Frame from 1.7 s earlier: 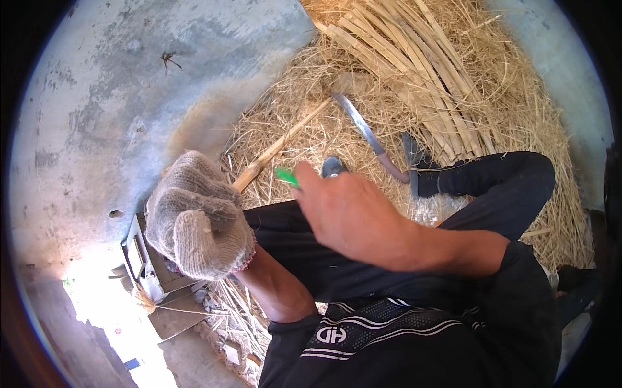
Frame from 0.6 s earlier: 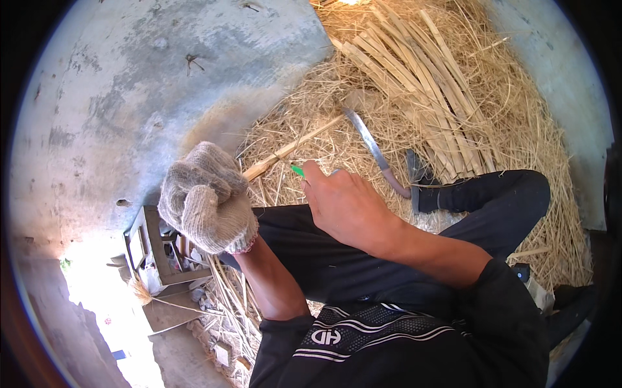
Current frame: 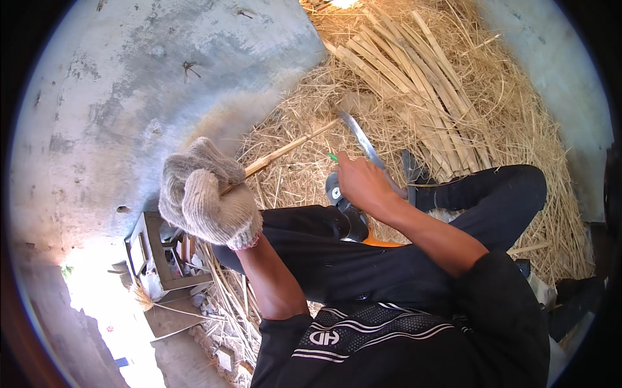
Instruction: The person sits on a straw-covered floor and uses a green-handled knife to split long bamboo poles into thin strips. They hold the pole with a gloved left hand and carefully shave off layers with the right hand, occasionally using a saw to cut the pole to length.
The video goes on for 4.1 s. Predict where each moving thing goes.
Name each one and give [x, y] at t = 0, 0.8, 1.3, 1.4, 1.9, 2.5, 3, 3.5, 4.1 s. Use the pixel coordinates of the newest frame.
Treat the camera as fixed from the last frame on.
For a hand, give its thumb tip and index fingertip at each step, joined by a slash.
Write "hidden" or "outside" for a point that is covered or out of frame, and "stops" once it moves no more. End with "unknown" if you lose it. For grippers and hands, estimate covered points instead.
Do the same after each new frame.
long bamboo strip: [276, 154] [257, 154] [249, 159] [249, 159] [218, 160] [238, 155] [251, 162] [247, 159] [254, 157]
green-handled utility knife: [333, 158] [291, 169] [295, 153] [310, 149] [322, 153] [351, 122] [356, 159] [351, 150] [345, 150]
left hand: [210, 165]/[214, 189] [162, 173]/[182, 185] [163, 179]/[181, 194] [161, 172]/[180, 190] [59, 172]/[91, 196] [84, 150]/[112, 173] [79, 176]/[124, 214] [91, 162]/[116, 192] [91, 170]/[113, 197]
right hand: [341, 167]/[345, 161] [297, 185]/[296, 167] [303, 176]/[310, 167] [316, 167]/[321, 156] [327, 166]/[333, 157] [353, 139]/[353, 136] [351, 173]/[357, 165] [368, 161]/[368, 154] [351, 157]/[357, 152]

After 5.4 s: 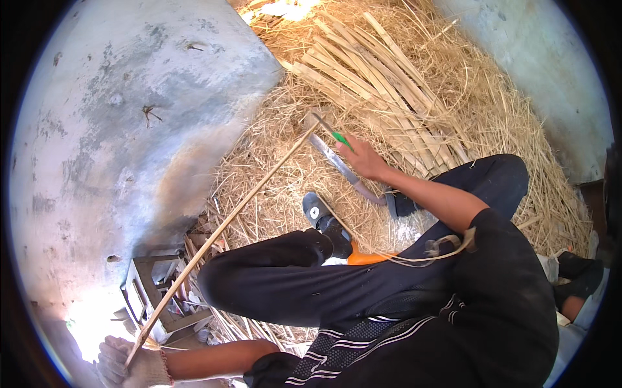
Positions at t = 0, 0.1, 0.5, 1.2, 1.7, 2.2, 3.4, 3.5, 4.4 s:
long bamboo strip: [216, 235] [214, 240] [220, 209] [196, 241] [178, 250] [202, 269] [279, 125] [300, 93] [157, 201]
green-handled utility knife: [338, 137] [338, 137] [353, 92] [415, 65] [245, 242] [266, 240] [365, 62] [377, 21] [292, 137]
left hand: [105, 371]/[121, 379] [106, 377]/[121, 384] [125, 379]/[135, 380] [110, 366]/[126, 373] [54, 297]/[82, 302] unknown
right hand: [338, 142]/[344, 145] [335, 142]/[337, 149] [336, 92]/[329, 99] [405, 72]/[413, 73] [260, 265]/[260, 240] [279, 267]/[282, 246] [343, 49]/[340, 62] [337, 22]/[342, 35] [295, 139]/[281, 126]

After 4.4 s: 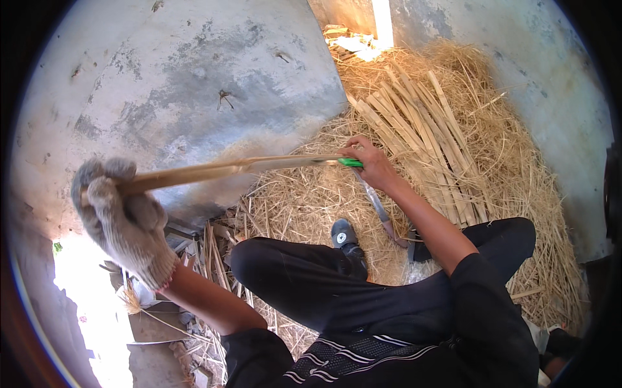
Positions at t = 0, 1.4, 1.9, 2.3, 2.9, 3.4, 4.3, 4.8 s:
long bamboo strip: [238, 167] [309, 220] [323, 227] [308, 219] [308, 223] [320, 219] [321, 213] [313, 215]
green-handled utility knife: [350, 162] [327, 244] [336, 238] [315, 256] [308, 272] [319, 257] [314, 244] [316, 239]
left hand: [95, 193]/[93, 161] [272, 266]/[261, 253] [316, 297]/[290, 286] [282, 268]/[263, 257] [280, 272]/[260, 262] [295, 260]/[278, 251] [288, 252]/[274, 248] [285, 252]/[273, 244]
right hand: [352, 164]/[344, 150] [332, 257]/[339, 246] [337, 250]/[342, 241] [321, 271]/[323, 253] [319, 284]/[321, 265] [329, 275]/[332, 256] [324, 256]/[330, 242] [314, 269]/[324, 255]

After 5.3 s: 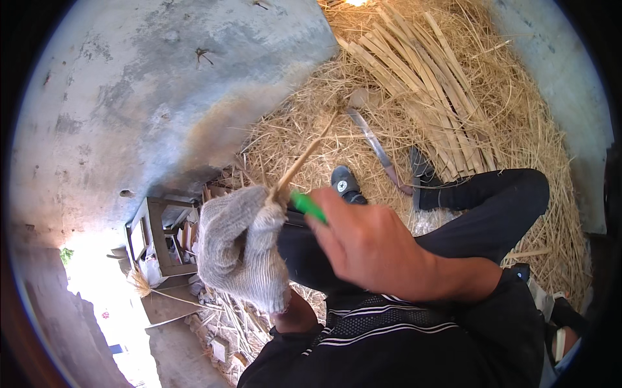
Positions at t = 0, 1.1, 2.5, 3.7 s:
long bamboo strip: [301, 161] [282, 150] [281, 157] [285, 152]
green-handled utility knife: [306, 205] [372, 146] [301, 195] [351, 156]
left hand: [274, 205]/[252, 199] [223, 201]/[222, 200] [245, 205]/[234, 203] [245, 200]/[238, 199]
right hand: [323, 216]/[327, 198] [372, 152]/[375, 145] [299, 213]/[310, 198] [350, 166]/[357, 160]

